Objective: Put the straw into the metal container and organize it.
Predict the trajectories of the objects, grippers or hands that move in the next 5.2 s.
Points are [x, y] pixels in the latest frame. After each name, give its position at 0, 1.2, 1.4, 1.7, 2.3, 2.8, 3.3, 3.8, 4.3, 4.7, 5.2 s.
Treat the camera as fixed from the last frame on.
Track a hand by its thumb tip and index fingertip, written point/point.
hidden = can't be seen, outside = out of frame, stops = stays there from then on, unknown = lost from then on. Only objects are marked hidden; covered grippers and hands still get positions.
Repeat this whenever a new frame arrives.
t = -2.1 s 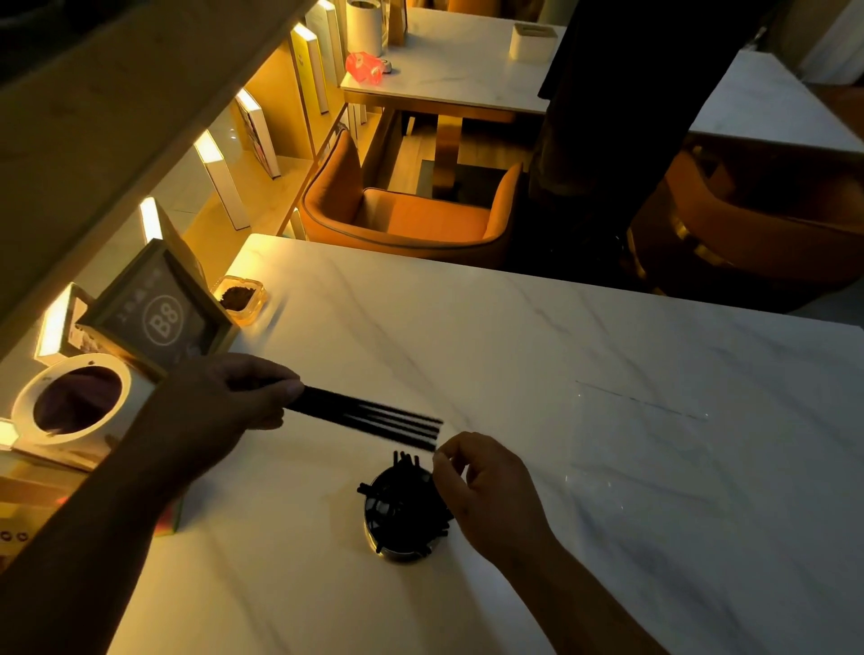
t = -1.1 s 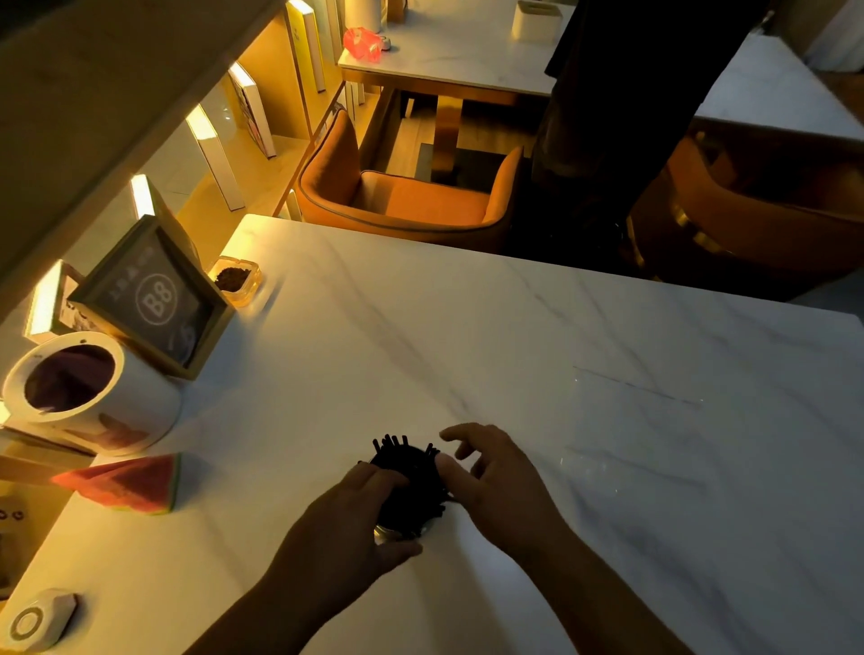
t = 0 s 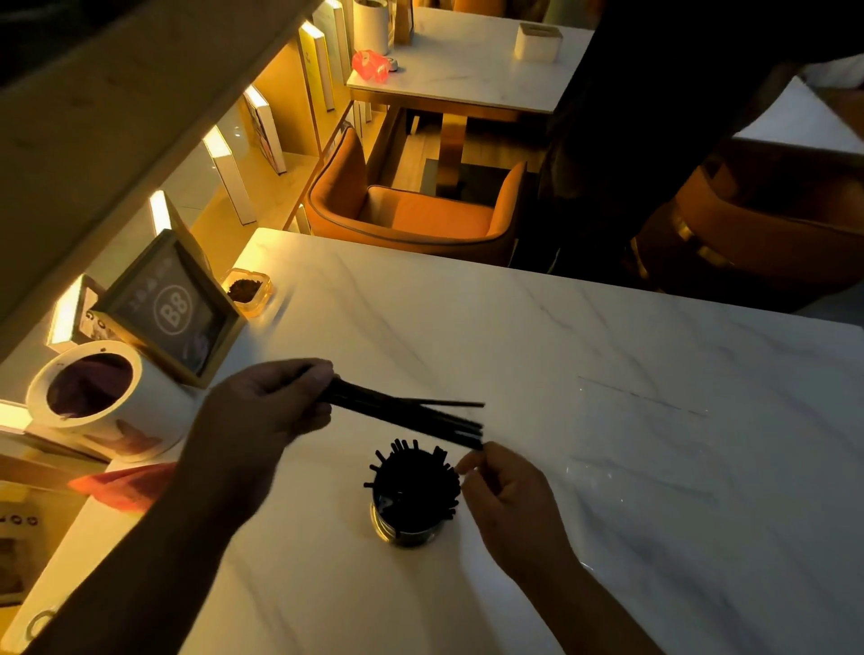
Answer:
bunch of black straws: [398, 411] [422, 482] [424, 476] [423, 474] [417, 475] [421, 474] [424, 466] [419, 451] [442, 467] stops
left hand: [318, 377]/[329, 367] [456, 525]/[408, 424] [462, 504]/[416, 413] [454, 496]/[418, 410] [451, 519]/[376, 403] [461, 513]/[415, 415] [448, 470]/[437, 458] [439, 458]/[434, 443] [466, 472]/[432, 424] [441, 473]/[436, 454] [437, 471]/[434, 447]
right hand: [461, 474]/[450, 468] [453, 453]/[435, 443] [456, 458]/[439, 448] [397, 480]/[405, 444] [476, 445]/[471, 438] [458, 462]/[435, 469] [463, 463]/[455, 458] [432, 497]/[438, 481] [450, 477]/[450, 460] [446, 469]/[444, 455] [451, 467]/[450, 457]

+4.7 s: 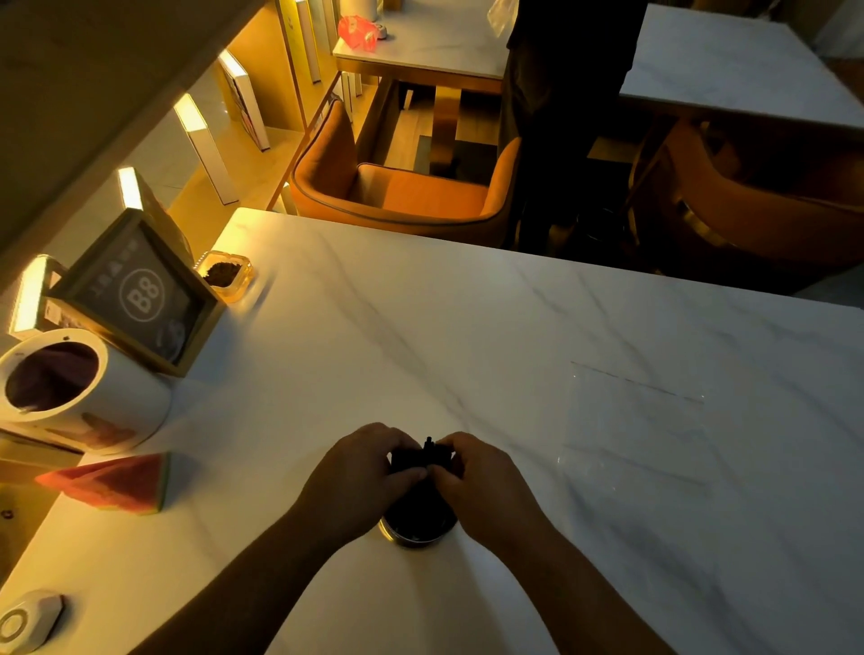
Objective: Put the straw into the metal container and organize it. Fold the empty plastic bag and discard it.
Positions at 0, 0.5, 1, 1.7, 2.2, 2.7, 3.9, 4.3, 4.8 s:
bunch of black straws: [423, 466] [424, 468] [436, 478] stops
clear plastic bag: [635, 459] [635, 459] [635, 459] [635, 459] [630, 481] [640, 496] [669, 433] [663, 372] [657, 438]
left hand: [424, 467]/[420, 447] [421, 465]/[418, 439] [496, 463]/[467, 389] [638, 504]/[607, 431] [596, 476]/[549, 441] [593, 466]/[575, 471] [606, 371]/[614, 379] [559, 312]/[559, 319] [549, 419]/[561, 293]
right hand: [430, 462]/[429, 448] [435, 460]/[435, 450] [497, 460]/[520, 409] [689, 514]/[720, 467] [693, 517]/[723, 496] [702, 513]/[726, 507] [762, 426]/[764, 421] [805, 406]/[803, 395] outside/[862, 439]

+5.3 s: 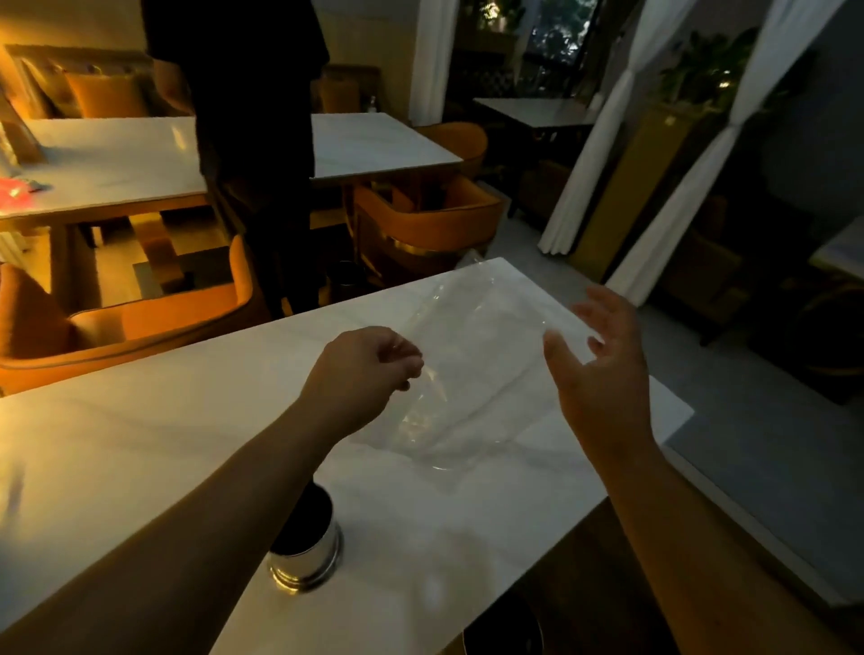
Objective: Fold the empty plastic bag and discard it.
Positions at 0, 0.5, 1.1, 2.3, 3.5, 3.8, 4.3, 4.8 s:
clear plastic bag: [470, 365] [562, 384] [648, 397] [584, 417] [649, 451] [649, 489] [646, 539] [612, 605]
left hand: [418, 354]/[421, 357] [534, 369]/[532, 372] [605, 366]/[612, 371] [582, 375]/[600, 354] [631, 406]/[635, 420] [625, 459]/[636, 454] [657, 510]/[642, 481] [585, 511]/[573, 480]
right hand: [549, 337]/[589, 297] [619, 401]/[600, 391] [694, 383]/[681, 377] [601, 417]/[605, 382] [686, 450]/[683, 438] [700, 487]/[685, 480] [655, 536]/[648, 522] [627, 609]/[620, 602]

